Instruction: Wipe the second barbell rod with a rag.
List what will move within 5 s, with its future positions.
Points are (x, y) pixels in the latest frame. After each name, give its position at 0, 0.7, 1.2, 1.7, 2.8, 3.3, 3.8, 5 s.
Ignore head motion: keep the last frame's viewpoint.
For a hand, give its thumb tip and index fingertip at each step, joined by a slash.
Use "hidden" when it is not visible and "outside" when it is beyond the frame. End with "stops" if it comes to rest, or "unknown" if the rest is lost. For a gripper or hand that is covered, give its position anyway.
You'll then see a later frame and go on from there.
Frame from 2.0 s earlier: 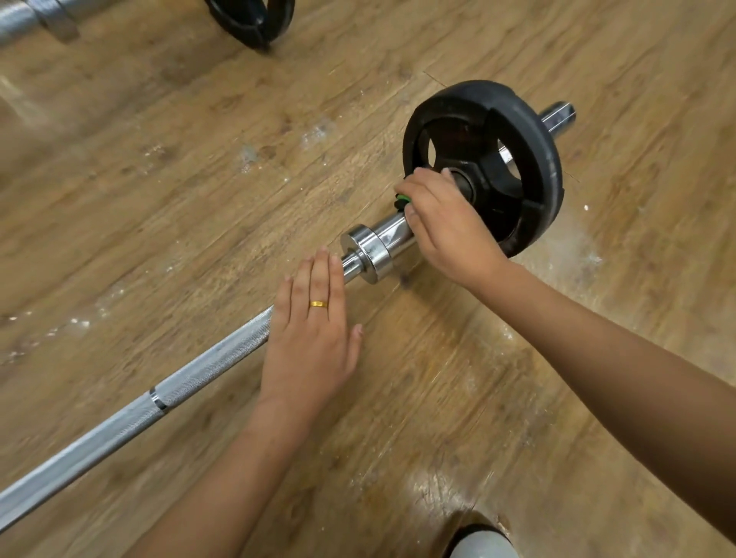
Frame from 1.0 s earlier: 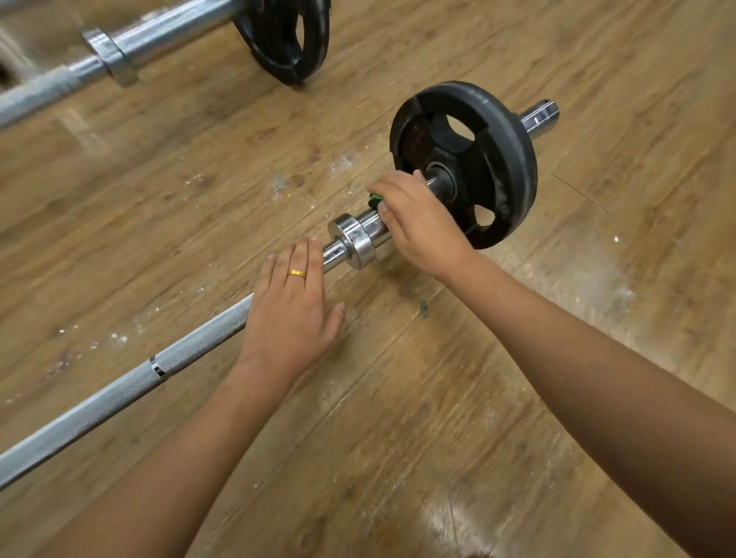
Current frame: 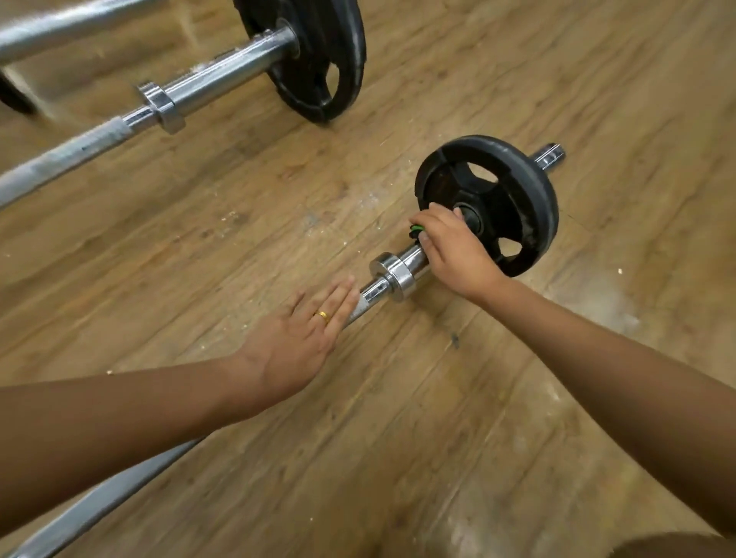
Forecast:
green and black rag: (417, 231) (419, 228) (428, 220) (453, 217) (505, 171) (518, 168) (519, 181) (562, 199)
barbell with medium black plates: (370, 295) (368, 286) (374, 285) (382, 275) (395, 264) (403, 270) (410, 279) (449, 315)
left hand: (334, 329)/(354, 285) (336, 326)/(345, 279) (434, 303)/(402, 255) (437, 274)/(412, 230) (457, 235)/(430, 197) (466, 246)/(436, 215) (482, 254)/(449, 221) (529, 315)/(495, 268)
right hand: (425, 233)/(412, 216) (420, 236)/(413, 216) (436, 222)/(427, 208) (465, 219)/(451, 205) (514, 174)/(505, 162) (526, 171)/(517, 163) (528, 187)/(516, 176) (574, 200)/(559, 194)

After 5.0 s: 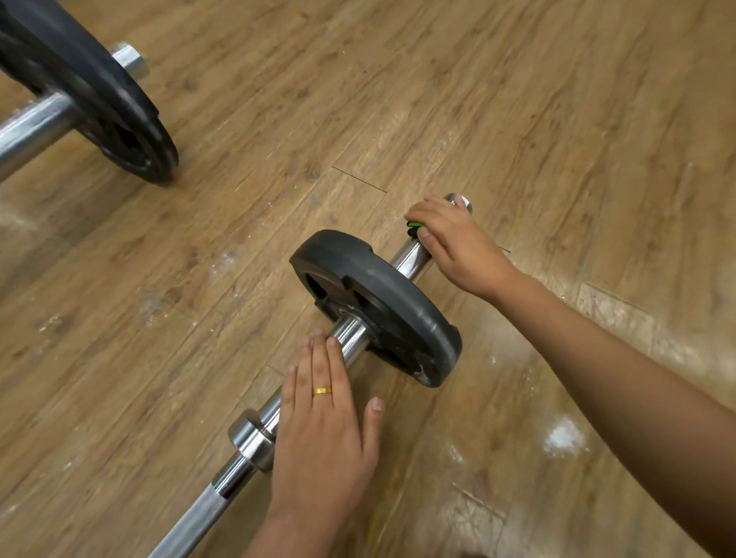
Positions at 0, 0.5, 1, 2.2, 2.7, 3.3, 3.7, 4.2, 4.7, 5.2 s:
green and black rag: (414, 228) (466, 234) (451, 299) (530, 316) (566, 306) (547, 322) (540, 294) (455, 264) (411, 219) (384, 222)
barbell with medium black plates: (265, 428) (304, 461) (369, 431) (404, 493) (444, 504) (439, 500) (418, 470) (349, 415) (256, 409) (239, 396)
left hand: (377, 395)/(331, 342) (407, 448)/(375, 382) (424, 471)/(410, 388) outside/(475, 473) (481, 555)/(480, 475) (436, 538)/(469, 466) (393, 512)/(442, 440) (313, 456)/(375, 362) (335, 392)/(322, 336) (341, 375)/(292, 316)
right hand: (425, 228)/(412, 221) (477, 237)/(464, 224) (463, 305)/(444, 293) (540, 322)/(523, 308) (579, 308)/(563, 300) (560, 321)/(541, 317) (552, 295)/(532, 284) (465, 265)/(450, 256) (421, 220)/(409, 213) (392, 226)/(380, 217)

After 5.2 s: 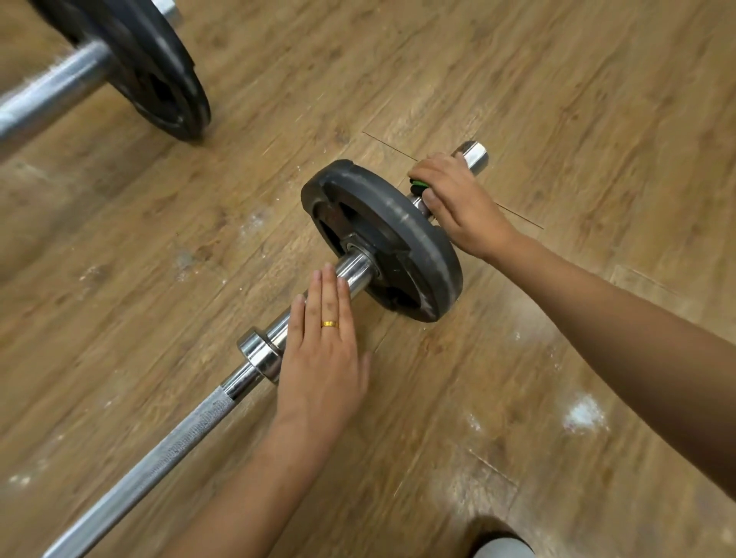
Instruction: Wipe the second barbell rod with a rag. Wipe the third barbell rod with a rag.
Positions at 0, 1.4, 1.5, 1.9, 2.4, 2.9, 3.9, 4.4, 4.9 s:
green and black rag: (419, 186) (383, 106) (371, 86) (130, 85) hidden hidden hidden outside outside
barbell with medium black plates: (270, 347) (183, 343) stops
left hand: (369, 335)/(326, 273) (274, 260)/(239, 201) (241, 235)/(207, 178) outside unknown
right hand: (427, 191)/(415, 182) (425, 121)/(383, 89) (427, 101)/(376, 68) (234, 104)/(125, 52) unknown

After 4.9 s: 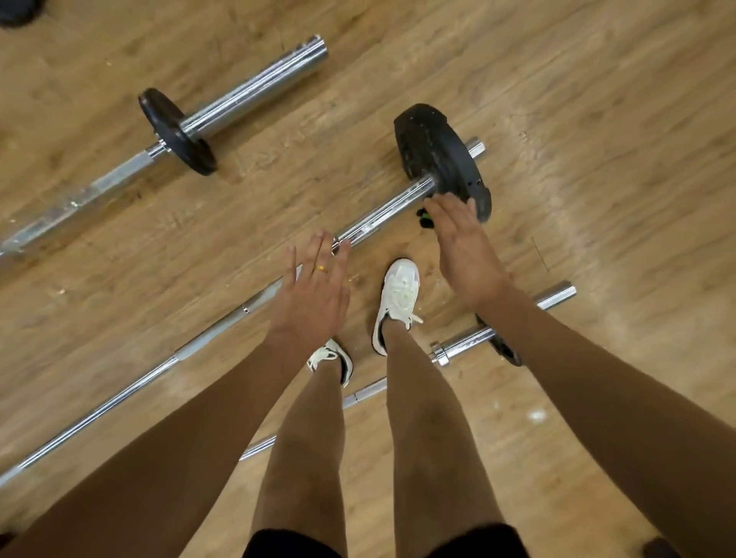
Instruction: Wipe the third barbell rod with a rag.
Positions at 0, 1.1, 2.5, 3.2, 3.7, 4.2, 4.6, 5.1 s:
green and black rag: (425, 217) (398, 187) (383, 170) (379, 162) (375, 156) (370, 150) stops
barbell with large black plates: (253, 304) (338, 244) (325, 231) (321, 225) (316, 218) (312, 215) (311, 214) (280, 238)
left hand: (344, 282)/(339, 237) (321, 257)/(323, 230) (311, 246)/(309, 217) (307, 240)/(307, 213) (300, 234)/(301, 207) (297, 230)/(299, 203) (295, 228)/(298, 201) (288, 236)/(298, 204)
right hand: (459, 241)/(435, 197) (402, 192)/(397, 176) (388, 177)/(382, 162) (384, 169)/(378, 155) (376, 159)/(371, 147) (373, 152)/(367, 142) (374, 154)/(369, 140) (373, 153)/(368, 135)

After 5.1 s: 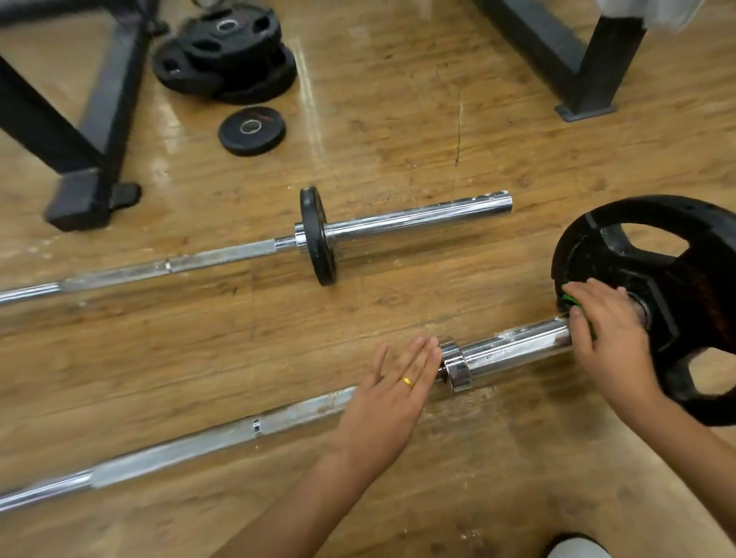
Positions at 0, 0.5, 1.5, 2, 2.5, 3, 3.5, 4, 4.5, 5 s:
green and black rag: (569, 301) (557, 289) (528, 271) (515, 282) (532, 278) (534, 285) (500, 297) (532, 284) (543, 285) (526, 302)
barbell with large black plates: (391, 387) (396, 366) (341, 357) (348, 358) (347, 362) (371, 359) (384, 359) (409, 348) (420, 347) (432, 352)
left hand: (397, 394)/(433, 347) (381, 384)/(420, 332) (378, 351)/(415, 299) (378, 357)/(415, 302) (376, 364)/(416, 308) (375, 371)/(415, 314) (378, 376)/(420, 316) (382, 379)/(418, 317) (401, 368)/(417, 318) (406, 387)/(421, 330)
right hand: (577, 311)/(567, 289) (566, 298)/(556, 281) (532, 277)/(527, 275) (524, 286)/(512, 274) (543, 282)/(533, 272) (546, 285)/(531, 276) (509, 297)/(496, 288) (542, 285)/(530, 278) (554, 285)/(540, 280) (539, 305)/(524, 295)

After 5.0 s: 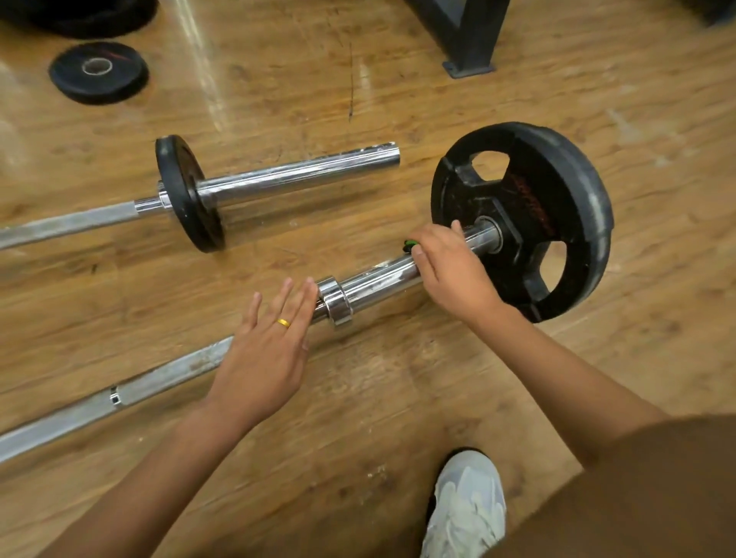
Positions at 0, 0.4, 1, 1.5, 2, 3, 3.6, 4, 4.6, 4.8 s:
green and black rag: (411, 246) (412, 253) (408, 273) (421, 283) (408, 303) (389, 256) (375, 236) (378, 225) (358, 222) (381, 215)
barbell with large black plates: (322, 305) (327, 315) (333, 331) (343, 347) (350, 355) (323, 306) (313, 284) (308, 277) (302, 264) (304, 267)
left hand: (299, 344)/(307, 283) (300, 355)/(313, 294) (313, 378)/(320, 314) (333, 404)/(331, 333) (339, 416)/(335, 343) (310, 355)/(306, 285) (305, 327)/(297, 255) (295, 315)/(293, 244) (298, 306)/(286, 233) (301, 312)/(288, 237)
right hand: (421, 247)/(409, 240) (423, 251)/(412, 244) (419, 273)/(407, 266) (431, 282)/(420, 275) (419, 303)/(405, 294) (399, 260)/(389, 248) (383, 240)/(376, 231) (387, 226)/(382, 219) (367, 224)/(361, 213) (391, 212)/(385, 204)

